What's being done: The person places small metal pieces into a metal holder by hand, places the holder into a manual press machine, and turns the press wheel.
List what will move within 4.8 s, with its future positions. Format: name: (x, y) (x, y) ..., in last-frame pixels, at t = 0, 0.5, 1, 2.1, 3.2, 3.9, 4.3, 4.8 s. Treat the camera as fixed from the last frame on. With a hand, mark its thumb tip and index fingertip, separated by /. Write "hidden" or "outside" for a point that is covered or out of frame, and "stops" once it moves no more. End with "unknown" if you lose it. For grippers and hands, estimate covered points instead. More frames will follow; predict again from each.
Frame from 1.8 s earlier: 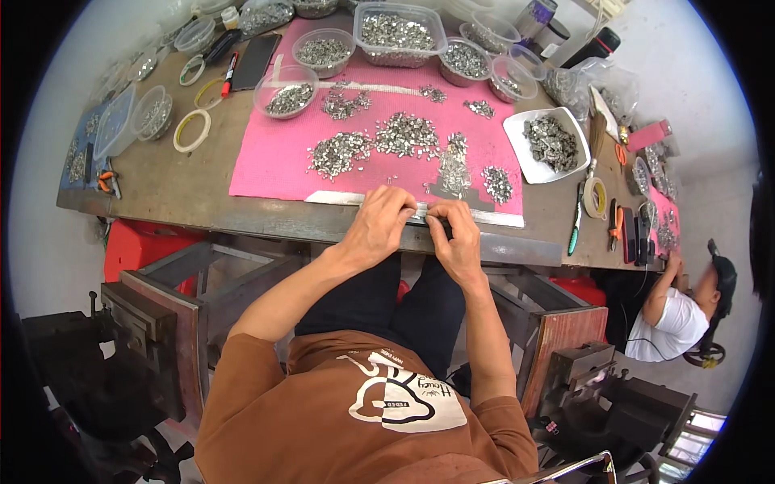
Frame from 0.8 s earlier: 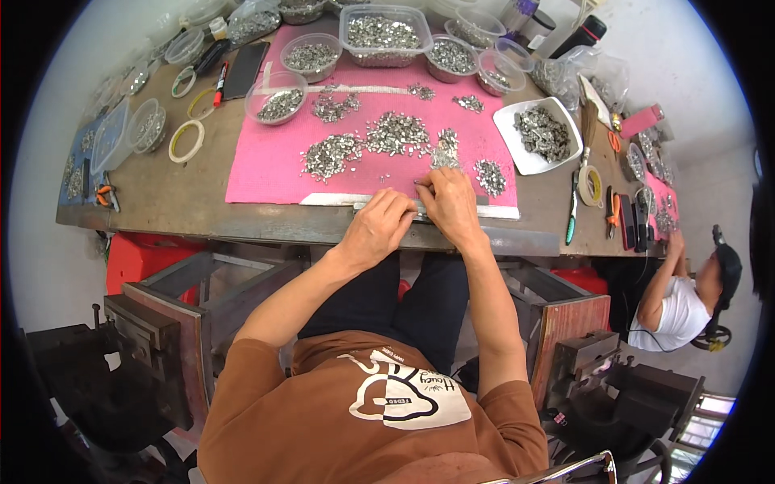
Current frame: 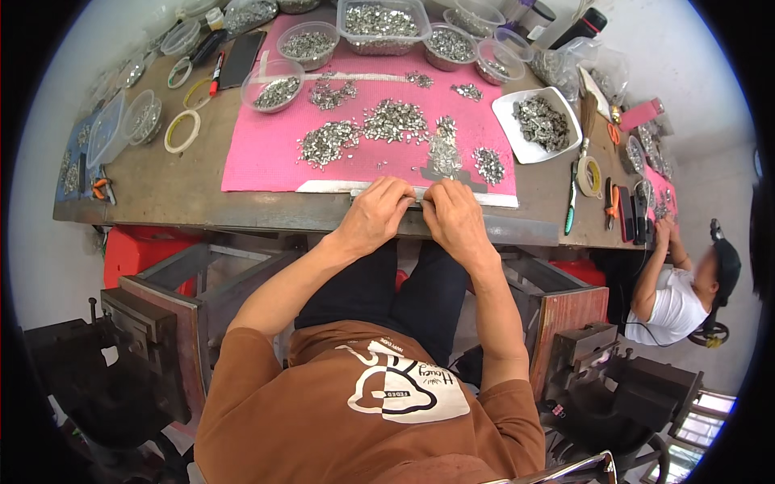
left hand: (408, 201)/(409, 193) (409, 203)/(410, 196) (409, 201)/(410, 193) (410, 201)/(410, 195) (402, 204)/(404, 196) (389, 203)/(396, 191) stops
right hand: (427, 202)/(432, 199) (428, 204)/(431, 199) (429, 206)/(429, 200) (455, 193)/(455, 186) (459, 185)/(459, 178) (429, 201)/(430, 192) (418, 202)/(418, 196) (426, 202)/(427, 196)

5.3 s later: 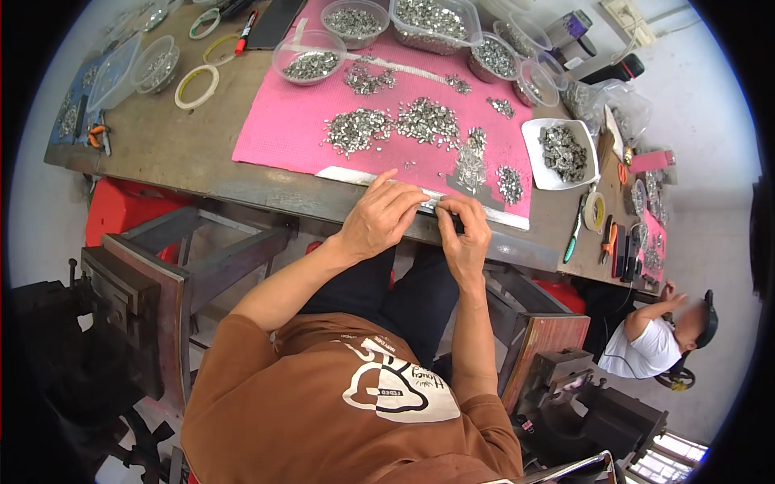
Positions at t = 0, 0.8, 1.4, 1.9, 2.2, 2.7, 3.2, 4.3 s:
right hand: (442, 210)/(445, 204) (441, 209)/(443, 203) (445, 213)/(443, 207) (440, 212)/(439, 204) (459, 194)/(462, 188) (445, 170)/(446, 165) (405, 91)/(401, 82) (439, 209)/(444, 204)

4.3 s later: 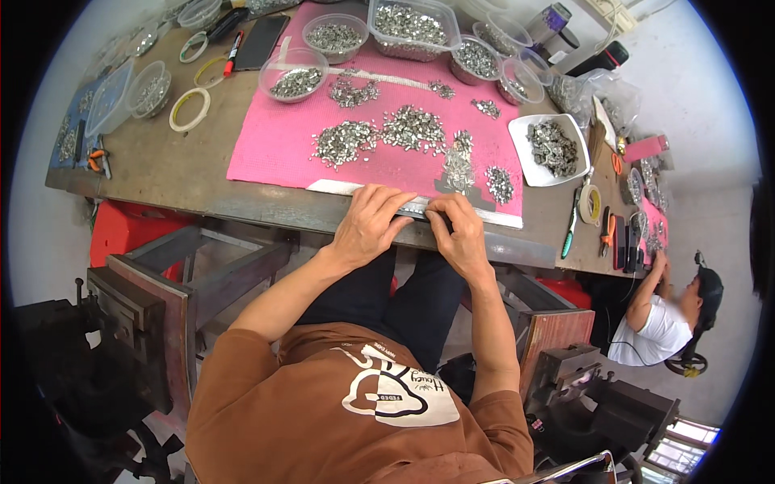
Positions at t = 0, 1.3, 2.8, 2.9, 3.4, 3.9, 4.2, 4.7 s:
long metal holder: (408, 211) (403, 212) (557, 373) (555, 372) (559, 375) (558, 375) (562, 374) (567, 373)
large dark press wheel: hidden outside outside (600, 483) outside (597, 480) outside outside
left hand: (406, 221)/(413, 193) (370, 213)/(368, 190) (534, 393)/(572, 365) (534, 389)/(571, 363) (540, 394)/(575, 373) (540, 392)/(573, 369) unknown
right hand: (430, 214)/(433, 208) (442, 245)/(455, 215) outside outside outside outside outside outside

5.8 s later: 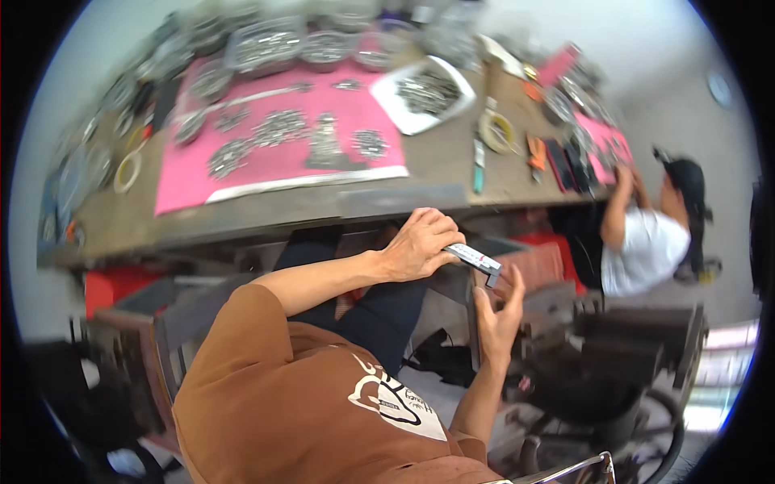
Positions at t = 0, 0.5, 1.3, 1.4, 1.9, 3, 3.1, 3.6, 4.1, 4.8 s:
long metal holder: (467, 255) (308, 200) (308, 197) (301, 198) stops
small metal piece: hidden hidden hidden hidden hidden hidden hidden (354, 125) (346, 135) (329, 181)
left hand: (456, 261)/(460, 244) (298, 210)/(293, 192) (302, 204)/(300, 186) (286, 210)/(281, 192) (258, 221)/(263, 212) (296, 210)/(287, 182) stops
right hand: (477, 290)/(511, 265) (347, 203)/(342, 185) (326, 207)/(343, 173) (327, 206)/(342, 173) (326, 199)/(336, 177) (352, 129)/(350, 125) (345, 127)/(345, 124) (357, 125)/(360, 123) (348, 135)/(353, 133) (333, 189)/(333, 181)

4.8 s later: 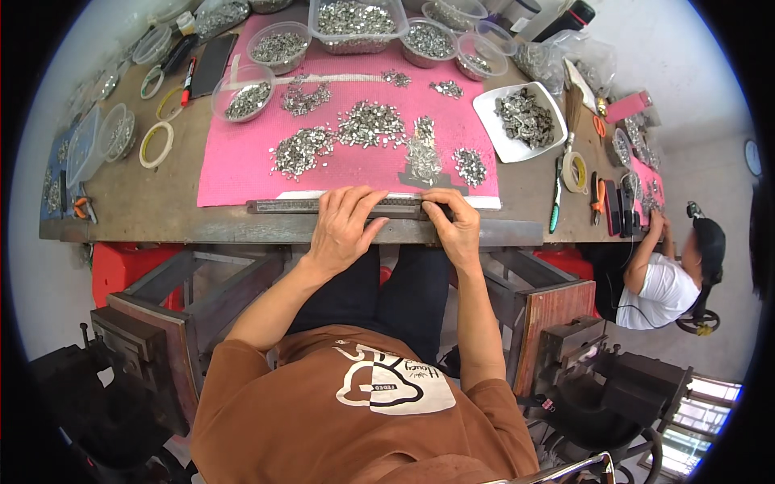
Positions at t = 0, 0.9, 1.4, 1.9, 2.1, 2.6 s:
small metal piece: hidden hidden hidden (449, 166) (413, 187) (411, 202)
left hand: (382, 221)/(382, 190) (437, 180)/(448, 171) (447, 174)/(449, 169) (441, 172)/(442, 168) (404, 191)/(406, 187) (403, 206)/(401, 201)
right hand: (424, 206)/(426, 198) (468, 200)/(467, 188) (464, 194)/(465, 187) (463, 188)/(464, 181) (464, 186)/(460, 182) (470, 188)/(472, 183)

